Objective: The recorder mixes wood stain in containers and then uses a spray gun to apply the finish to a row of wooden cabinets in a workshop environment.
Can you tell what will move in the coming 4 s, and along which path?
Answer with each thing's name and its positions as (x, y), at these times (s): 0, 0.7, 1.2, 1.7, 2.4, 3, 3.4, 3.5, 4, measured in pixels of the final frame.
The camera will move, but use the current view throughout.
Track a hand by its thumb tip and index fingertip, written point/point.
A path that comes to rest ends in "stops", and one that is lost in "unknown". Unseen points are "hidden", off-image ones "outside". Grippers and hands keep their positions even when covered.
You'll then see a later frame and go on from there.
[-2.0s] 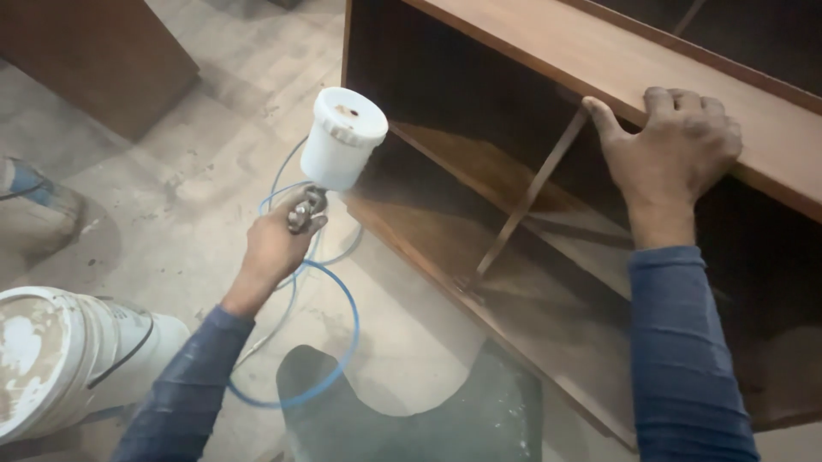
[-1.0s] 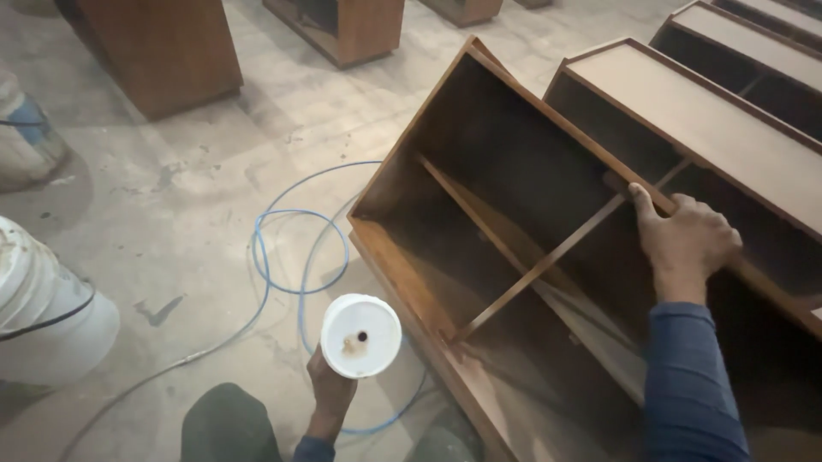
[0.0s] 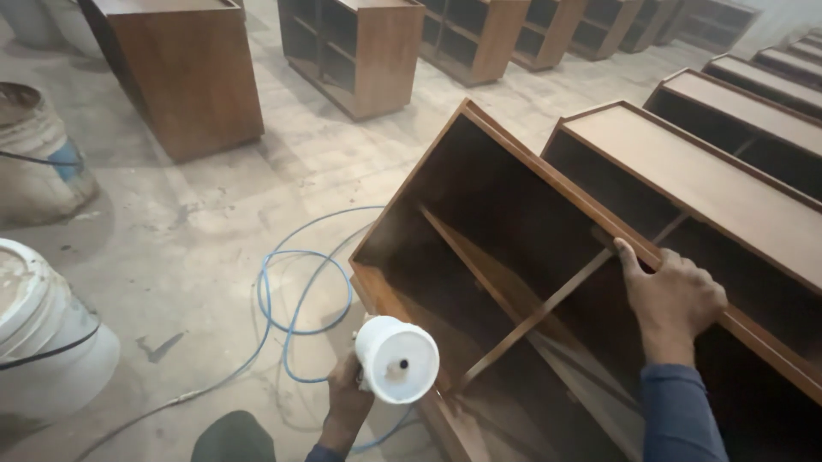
spray gun with white cup: (389, 361) (393, 346) (419, 306) (427, 285) (425, 289) (399, 328) (433, 330) (409, 326) (382, 356)
wooden cabinet with angled top: (537, 318) (527, 318) (522, 319) (519, 319) (520, 319) (529, 312) (527, 309) (529, 309) (523, 316)
left hand: (376, 361)/(373, 342) (382, 359)/(376, 341) (407, 340)/(401, 321) (408, 331)/(402, 306) (416, 332)/(405, 314) (379, 380)/(368, 343) (413, 359)/(392, 316) (399, 375)/(381, 334) (366, 389)/(359, 376)

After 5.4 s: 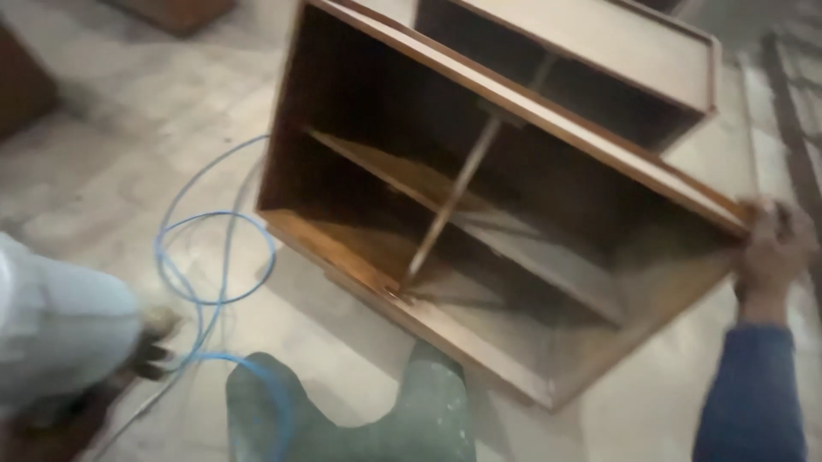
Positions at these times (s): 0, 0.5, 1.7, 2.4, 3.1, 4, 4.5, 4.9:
spray gun with white cup: (71, 331) (454, 287) (373, 254) (420, 243) (439, 225) (373, 252) (456, 263) (454, 229)
wooden cabinet with angled top: (462, 205) (463, 200) (445, 190) (443, 191) (439, 185) (442, 200) (435, 187) (423, 184)
left hand: (90, 379)/(97, 347) (488, 329)/(495, 312) (441, 267)/(439, 272) (473, 287)/(466, 273) (481, 274)/(475, 261) (377, 305)/(373, 288) (489, 318)/(495, 314) (495, 275)/(488, 264)
right hand: (762, 217)/(762, 209) (773, 195)/(764, 185) (771, 186)/(746, 184) (805, 187)/(745, 189) (779, 199)/(742, 190) (748, 212)/(750, 207) (761, 207)/(760, 202) (746, 214)/(746, 208)

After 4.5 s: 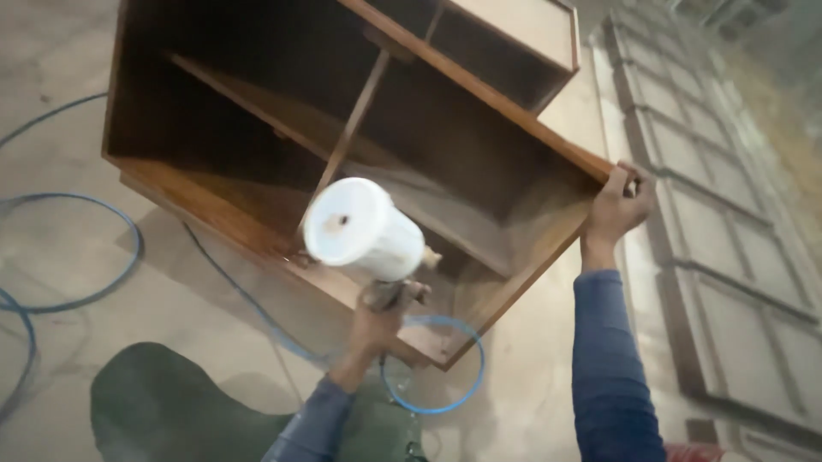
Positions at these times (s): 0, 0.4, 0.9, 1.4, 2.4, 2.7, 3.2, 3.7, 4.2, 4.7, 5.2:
spray gun with white cup: (372, 240) (367, 205) (402, 226) (336, 197) (380, 195) (429, 195) (410, 185) (388, 168) (463, 177) (421, 157) (403, 149)
wooden cabinet with angled top: (344, 164) (331, 162) (330, 164) (328, 158) (335, 162) (337, 161) (342, 161) (356, 164) (369, 172) (379, 182) (388, 192)
left hand: (410, 291)/(414, 287) (411, 248)/(404, 238) (434, 263)/(426, 260) (387, 223)/(375, 212) (412, 234)/(400, 221) (447, 241)/(442, 229) (429, 229)/(423, 218) (413, 219)/(403, 207) (471, 237)/(469, 230) (429, 217)/(422, 196) (423, 211)/(416, 200)
right hand: (623, 169)/(622, 165) (613, 175)/(613, 170) (618, 169)/(607, 168) (615, 169)/(607, 165) (618, 174)/(611, 169) (619, 172)/(611, 168) (617, 177)/(609, 171) (616, 185)/(609, 180) (615, 184)/(608, 182) stops

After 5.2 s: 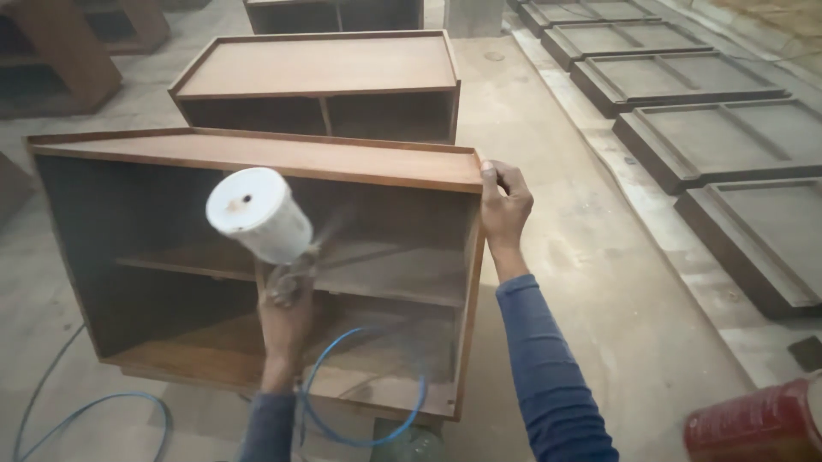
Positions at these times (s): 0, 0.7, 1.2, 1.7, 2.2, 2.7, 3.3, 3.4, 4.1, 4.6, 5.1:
spray gun with white cup: (268, 227) (287, 228) (348, 231) (292, 231) (334, 215) (351, 222) (293, 207) (309, 206) (284, 206) (313, 202) (311, 208)
wooden cabinet with angled top: (270, 272) (267, 278) (267, 276) (268, 275) (266, 277) (261, 281) (258, 276) (252, 274) stops
left hand: (314, 271)/(309, 263) (325, 280)/(314, 269) (369, 284)/(362, 269) (302, 283)/(286, 265) (348, 273)/(339, 258) (354, 278)/(347, 263) (287, 264)/(269, 245) (306, 266)/(292, 248) (277, 267)/(263, 245) (317, 270)/(318, 260) (308, 278)/(301, 258)
right hand: (489, 164)/(486, 165) (486, 170)/(484, 168) (486, 171)/(485, 169) (485, 172)/(483, 170) (481, 174)/(481, 171) (474, 177)/(474, 175) stops

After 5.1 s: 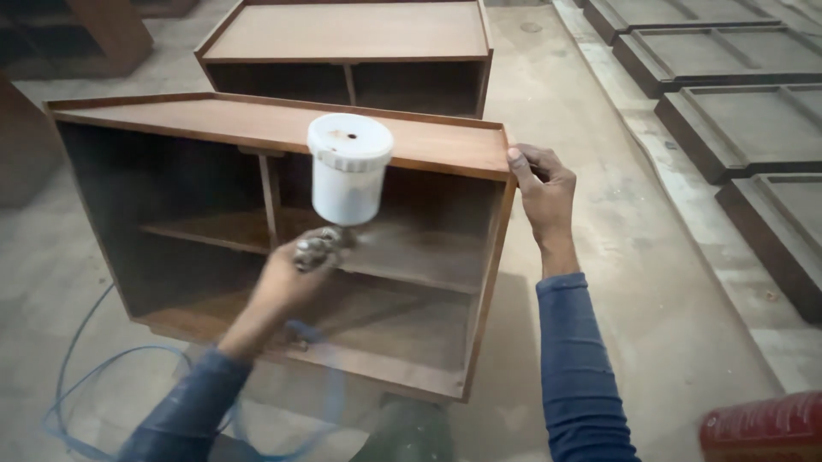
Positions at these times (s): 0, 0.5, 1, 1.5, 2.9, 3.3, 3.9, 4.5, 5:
spray gun with white cup: (345, 184) (318, 182) (356, 190) (351, 187) (251, 315) (241, 253) (255, 224) (281, 210) (308, 203)
wooden cabinet with angled top: (285, 244) (289, 243) (286, 243) (291, 240) (277, 228) (252, 240) (257, 250) (252, 254) (248, 252)
left hand: (340, 254)/(334, 235) (309, 253)/(293, 227) (351, 268)/(352, 261) (334, 273)/(323, 251) (293, 382)/(305, 371) (284, 323)/(296, 311) (286, 281)/(303, 273) (303, 275)/(312, 267) (319, 263)/(326, 248)
right hand: (512, 154)/(511, 152) (516, 152)/(517, 149) (515, 151)/(516, 148) (519, 148)/(519, 147) (522, 141)/(523, 137) (518, 166)/(526, 163) (542, 165)/(528, 176) (548, 168)/(526, 176) (522, 182)/(522, 178)

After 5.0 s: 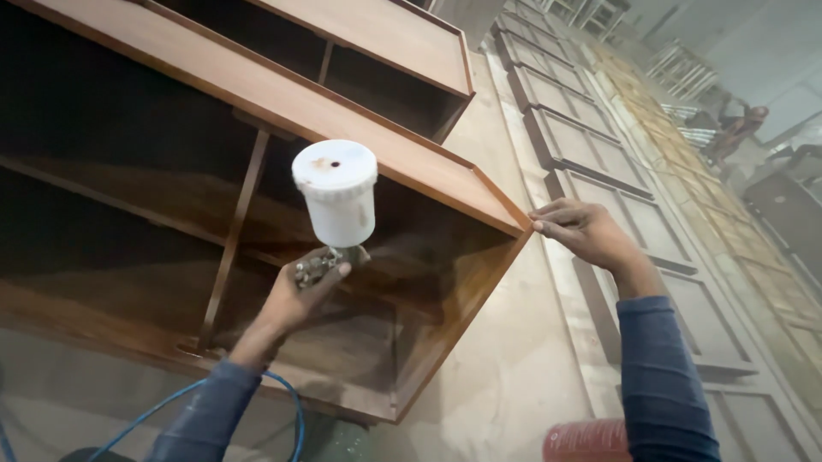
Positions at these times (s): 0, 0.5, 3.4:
spray gun with white cup: (339, 207) (335, 215) (209, 374)
wooden cabinet with angled top: (244, 244) (244, 247) (298, 229)
left hand: (344, 271)/(344, 255) (339, 284)/(339, 266) (277, 440)/(279, 432)
right hand: (540, 229)/(536, 225) (541, 226)/(537, 223) (579, 178)/(568, 180)

